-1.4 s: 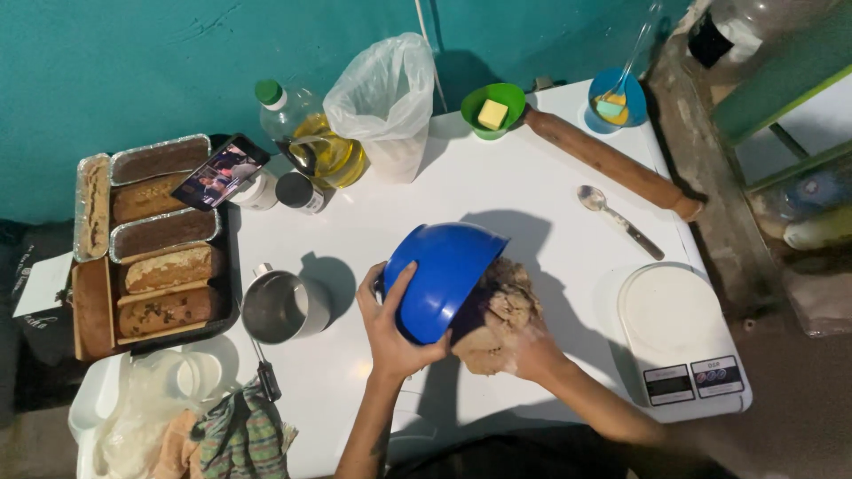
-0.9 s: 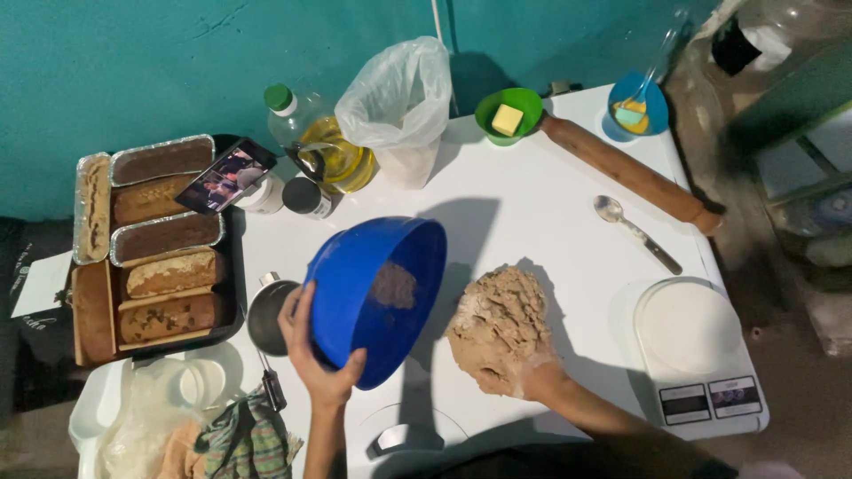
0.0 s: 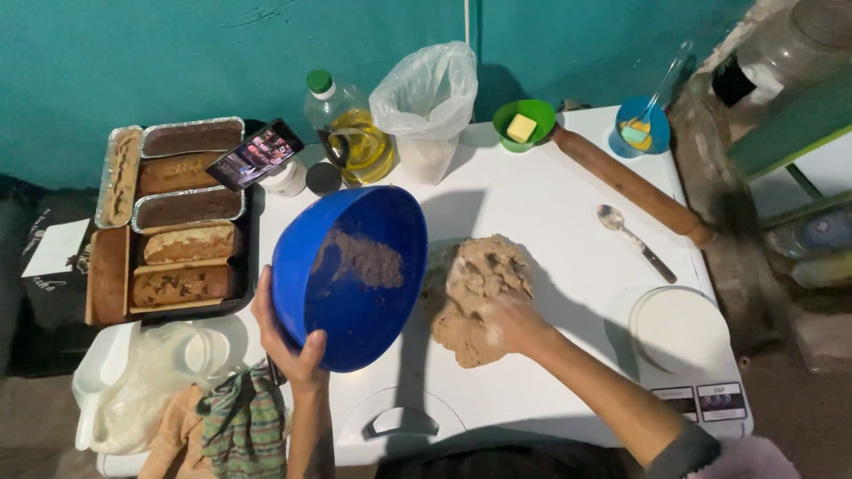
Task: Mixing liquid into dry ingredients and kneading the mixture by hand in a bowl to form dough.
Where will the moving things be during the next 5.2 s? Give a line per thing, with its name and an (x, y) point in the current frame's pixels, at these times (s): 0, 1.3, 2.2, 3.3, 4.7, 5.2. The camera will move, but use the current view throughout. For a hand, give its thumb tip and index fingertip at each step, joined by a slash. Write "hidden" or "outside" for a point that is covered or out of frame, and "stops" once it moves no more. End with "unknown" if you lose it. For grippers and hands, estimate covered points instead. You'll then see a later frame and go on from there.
blue mixing bowl: (349, 277) (436, 262) (452, 258) (460, 260) (472, 256) (424, 265)
lump of brown dough: (479, 298) (520, 310) (521, 316) (521, 316) (510, 313) (507, 298)
left hand: (323, 330)/(265, 271) (420, 303)/(374, 229) (437, 307)/(391, 231) (459, 306)/(407, 233) (486, 331)/(466, 259) (437, 321)/(375, 258)
right hand: (469, 323)/(457, 288) (457, 297)/(458, 285) (422, 260)/(432, 219) (453, 239)/(453, 222) (485, 281)/(473, 261) (488, 306)/(481, 277)

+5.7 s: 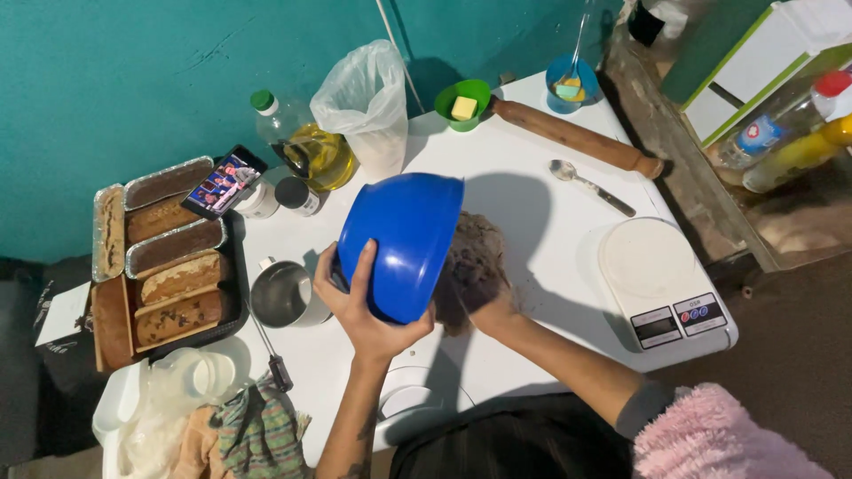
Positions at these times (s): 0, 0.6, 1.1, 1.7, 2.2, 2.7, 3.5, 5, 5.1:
blue mixing bowl: (401, 245) (356, 320) (355, 424) (316, 410) (291, 394) (276, 375) stops
lump of brown dough: (469, 269) (461, 274) (431, 277) (449, 278) (442, 276) (435, 256) (461, 268) (412, 260) (417, 266)
metal spoon with dark handle: (591, 188) (591, 188) (591, 188) (591, 188) (591, 188) (591, 188) (446, 187) (277, 251) (275, 252)
steel mug: (288, 294) (288, 294) (288, 294) (288, 294) (288, 294) (288, 294) (288, 294) (269, 265) (267, 265)
left hand: (423, 300)/(371, 243) (296, 378)/(300, 346) outside/(315, 458) outside/(293, 456) (244, 440)/(201, 457) (556, 228)/(579, 208) (460, 186)/(448, 175) (315, 274)/(260, 240) (315, 276)/(257, 238)
right hand: (452, 285)/(448, 262) (479, 317)/(474, 282) (442, 315)/(448, 291) (439, 279)/(455, 278) (458, 304)/(450, 280) (463, 294)/(463, 262) (465, 306)/(456, 275) (424, 307)/(424, 274) (438, 308)/(432, 277)

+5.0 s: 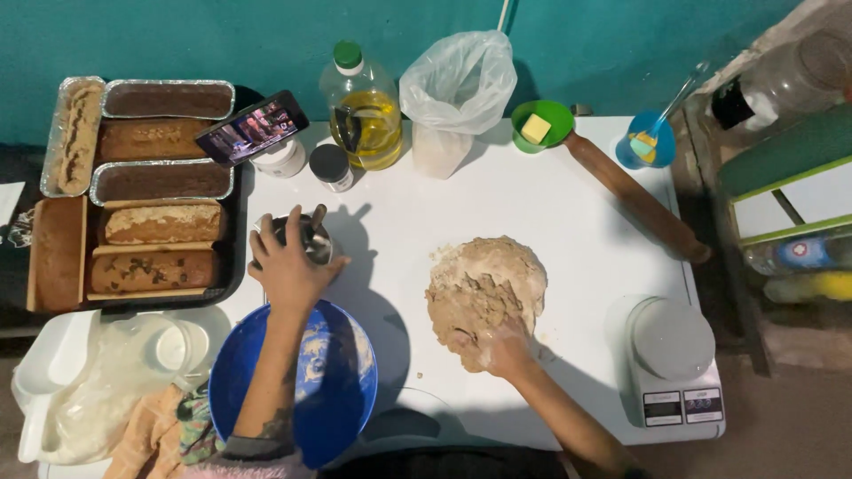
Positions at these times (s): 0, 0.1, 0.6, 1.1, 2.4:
metal spoon with dark handle: (313, 228) (310, 229) (312, 229) (381, 344) (454, 442)
steel mug: (301, 242) (298, 242) (302, 240) (362, 354) (432, 443)
left hand: (348, 265)/(297, 209) (347, 267)/(292, 206) (334, 260)/(272, 205) (383, 403)/(332, 303) outside/(439, 393)
right hand: (457, 333)/(464, 298) (472, 339)/(474, 304) (512, 307)/(501, 277) (517, 297)/(505, 271) (508, 279)/(498, 256)

